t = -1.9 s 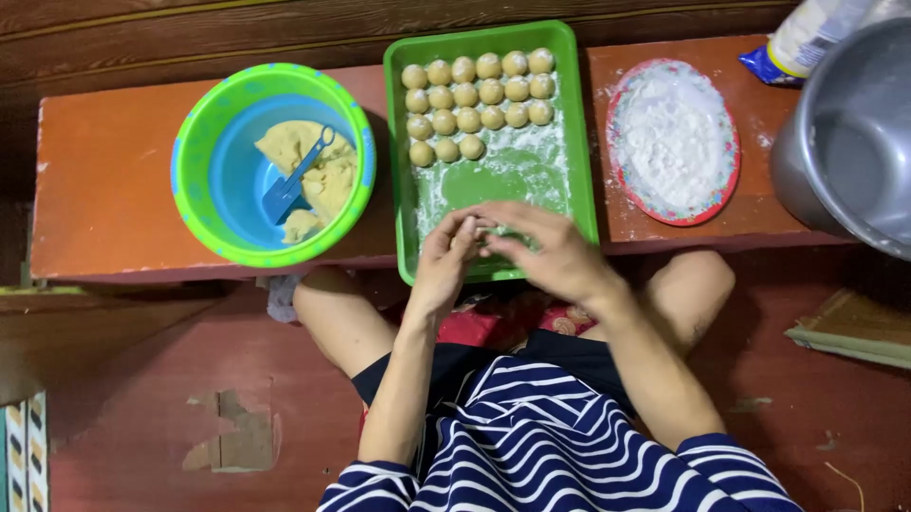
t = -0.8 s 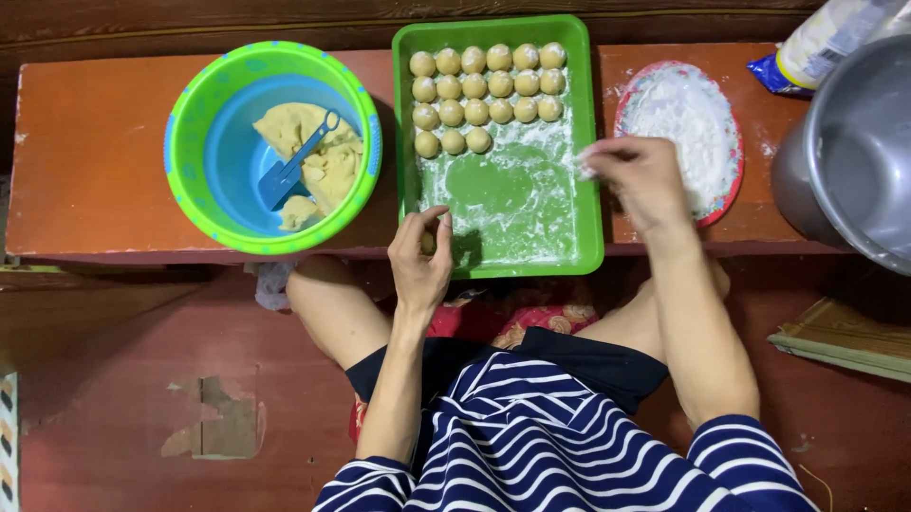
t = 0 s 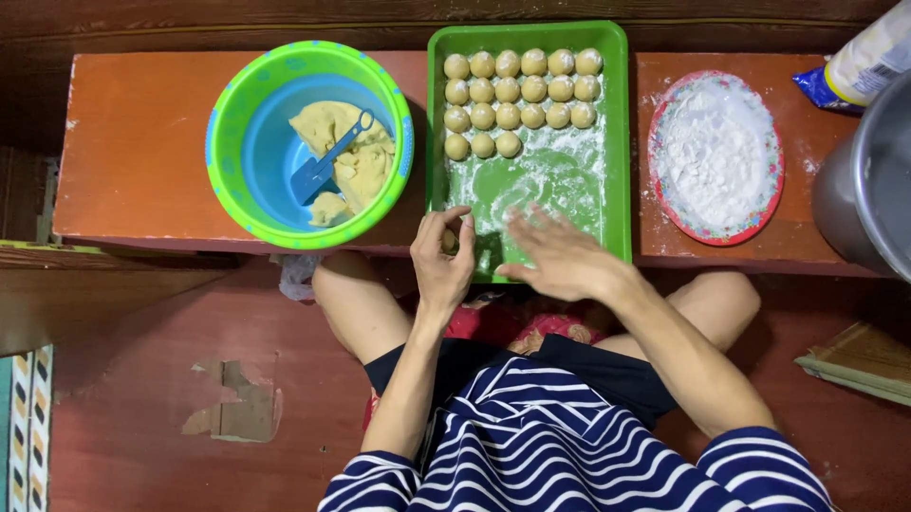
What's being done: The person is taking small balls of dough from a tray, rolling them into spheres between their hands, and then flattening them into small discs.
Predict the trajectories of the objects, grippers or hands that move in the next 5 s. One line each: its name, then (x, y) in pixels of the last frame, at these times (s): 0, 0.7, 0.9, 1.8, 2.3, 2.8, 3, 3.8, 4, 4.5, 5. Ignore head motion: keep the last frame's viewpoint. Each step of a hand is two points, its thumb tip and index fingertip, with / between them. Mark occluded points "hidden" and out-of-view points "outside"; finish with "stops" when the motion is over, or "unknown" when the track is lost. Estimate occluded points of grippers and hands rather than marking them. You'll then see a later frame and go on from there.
small pale yellow dough piece: (450, 239) (436, 231) (460, 223) (527, 214) stops
left hand: (468, 218)/(469, 209) (449, 231)/(441, 207) (473, 223)/(457, 198) (469, 222)/(469, 209) stops
right hand: (491, 272)/(510, 227) (484, 231)/(500, 198) (488, 265)/(506, 227) (531, 222)/(553, 183) (521, 219)/(543, 157) (524, 219)/(544, 198) (532, 194)/(539, 185) (542, 224)/(545, 176) (539, 228)/(543, 166) (524, 219)/(534, 157) (516, 218)/(523, 147)

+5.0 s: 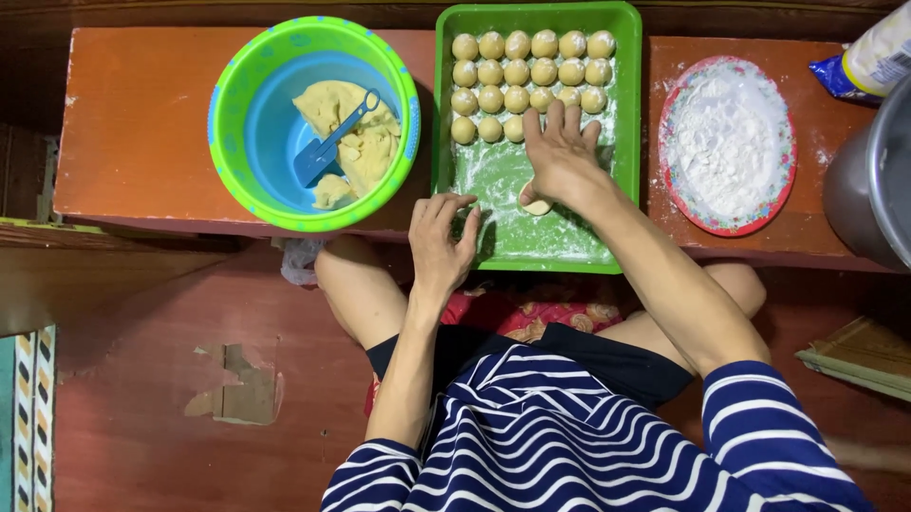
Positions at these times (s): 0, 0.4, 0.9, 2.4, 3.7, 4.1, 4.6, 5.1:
right hand: (523, 206)/(533, 133) (529, 196)/(545, 129) (540, 195)/(551, 118) (532, 213)/(553, 142) (557, 211)/(578, 145) (554, 221)/(570, 163) (525, 233)/(536, 167) (520, 215)/(535, 134)

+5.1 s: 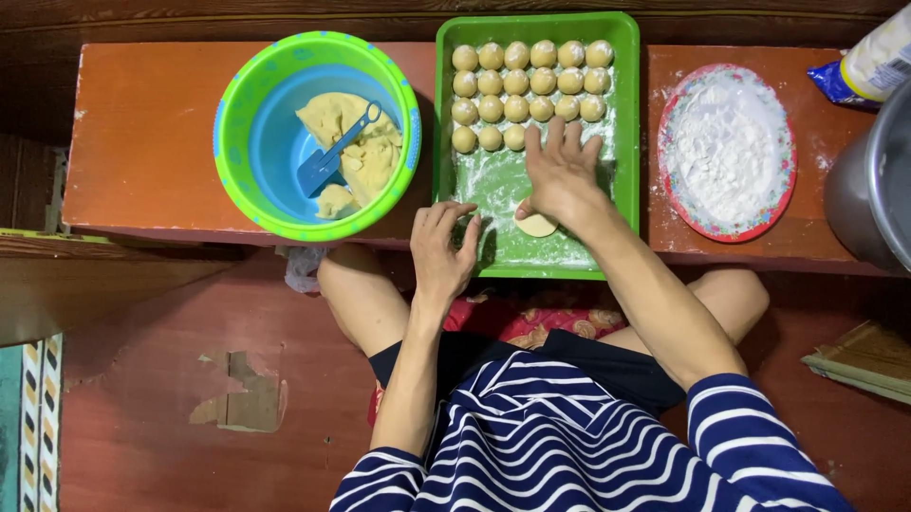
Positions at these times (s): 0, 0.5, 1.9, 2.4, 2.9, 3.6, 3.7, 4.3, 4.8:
small pale yellow dough piece: (535, 219) (537, 213) (537, 211) (544, 234) (497, 202) stops
left hand: (478, 216)/(476, 208) (476, 215)/(476, 206) (477, 218)/(477, 210) (477, 218)/(475, 210) (476, 218)/(474, 210) (478, 215)/(477, 211) (477, 215)/(478, 211) (480, 219)/(481, 213) (518, 256)/(492, 204)
right hand: (521, 221)/(535, 141) (537, 203)/(573, 131) (533, 233)/(540, 192) (539, 230)/(542, 220) (526, 218)/(509, 192) (507, 249)/(486, 214) (504, 248)/(488, 215) (500, 242)/(477, 204) (509, 228)/(493, 182)

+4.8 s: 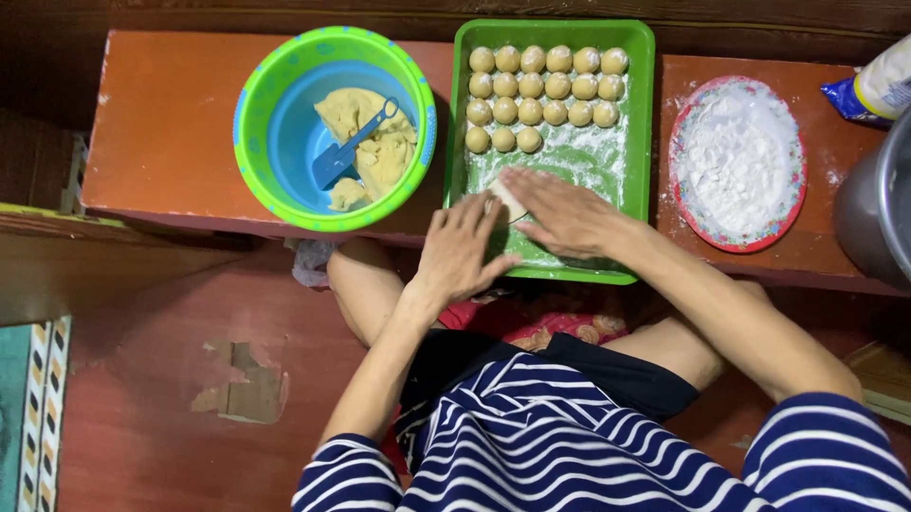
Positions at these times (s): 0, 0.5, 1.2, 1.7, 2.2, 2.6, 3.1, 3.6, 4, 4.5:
small pale yellow dough piece: (508, 198) (508, 195) (508, 193) (509, 194) (512, 200) (511, 206) (536, 197) (535, 194) (531, 206) (527, 202)
left hand: (522, 257)/(499, 204) (525, 303)/(526, 208) (536, 285)/(531, 202) (542, 266)/(524, 192) (498, 187)/(515, 171) (502, 187)/(507, 186) (533, 188)/(530, 192) (536, 196)/(531, 192) (527, 190)/(528, 193) (519, 193)/(520, 187)
right hand: (515, 229)/(501, 184) (577, 209)/(571, 178) (575, 209)/(572, 188) (575, 208)/(572, 186) (579, 207)/(572, 194) (573, 211)/(568, 194) (531, 186)/(534, 167) (540, 187)/(547, 170) (534, 195)/(538, 178) (537, 209)/(539, 191)

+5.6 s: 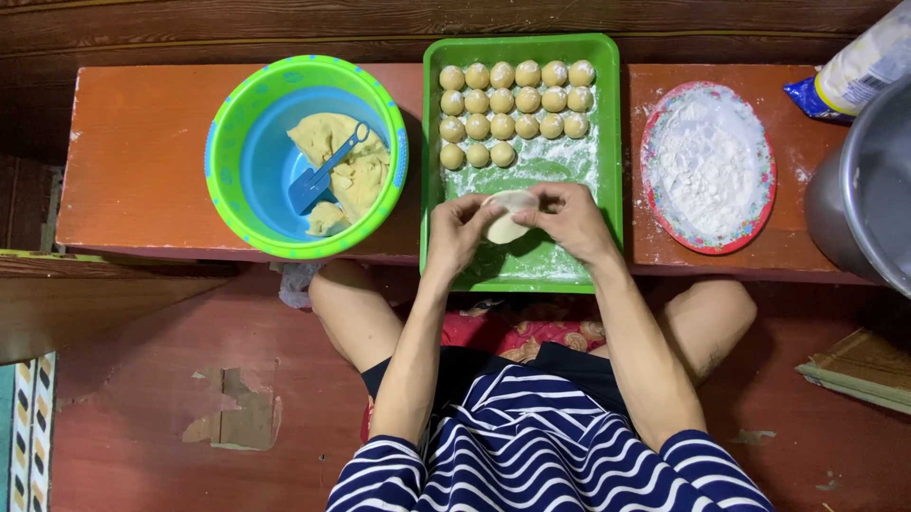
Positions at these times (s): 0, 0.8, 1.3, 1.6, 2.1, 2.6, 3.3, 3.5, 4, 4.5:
left hand: (501, 208)/(500, 203) (509, 219)/(509, 203) (513, 229)/(506, 204) (510, 224)/(502, 200) (500, 214)/(501, 202) (498, 205)/(498, 200) (492, 200)/(489, 194) (511, 219)/(504, 204) (508, 218)/(504, 203) (505, 212)/(505, 213)
right hand: (512, 219)/(516, 198) (516, 206)/(519, 193) (516, 207)/(521, 195) (522, 203)/(524, 188) (517, 207)/(522, 194) (510, 209)/(510, 195) (507, 230)/(510, 203) (517, 206)/(518, 193) stops

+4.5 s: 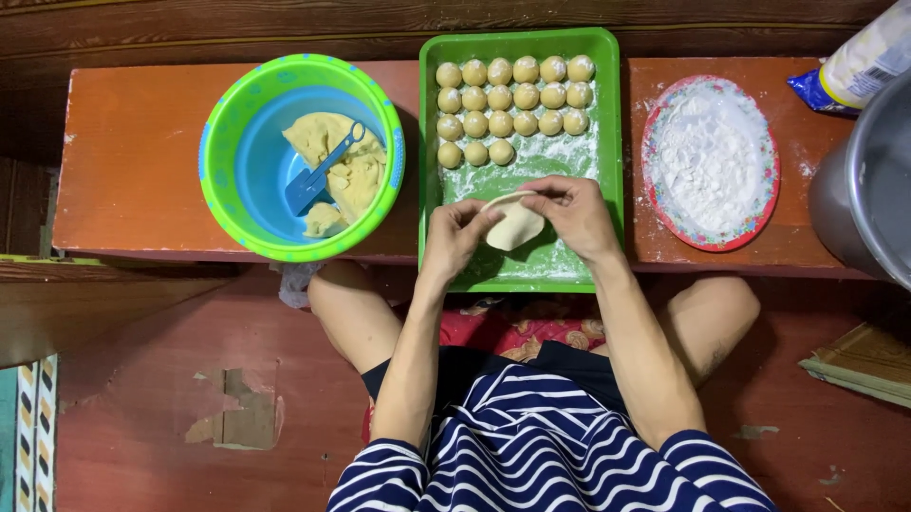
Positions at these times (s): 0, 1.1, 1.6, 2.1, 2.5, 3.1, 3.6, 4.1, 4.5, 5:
small pale yellow dough piece: (512, 220) (509, 221) (510, 215) (504, 205) (513, 216) (494, 216) (501, 216) (508, 220) (511, 218) (504, 222)
left hand: (503, 211)/(503, 211) (503, 203)/(504, 201) (512, 220)/(510, 211) (498, 204)/(492, 203) (514, 228)/(508, 218) (493, 204)/(490, 197) (494, 206)/(490, 195) (505, 214)/(499, 208) (505, 215)/(502, 202) (505, 218)/(497, 215)
right hand: (519, 201)/(521, 185) (513, 232)/(514, 204) (518, 211)/(520, 189) (523, 205)/(528, 191) (516, 199)/(517, 186) (502, 231)/(503, 216) (513, 222)/(514, 209) (512, 199)/(512, 202) (521, 199)/(525, 187) (507, 218)/(508, 210)

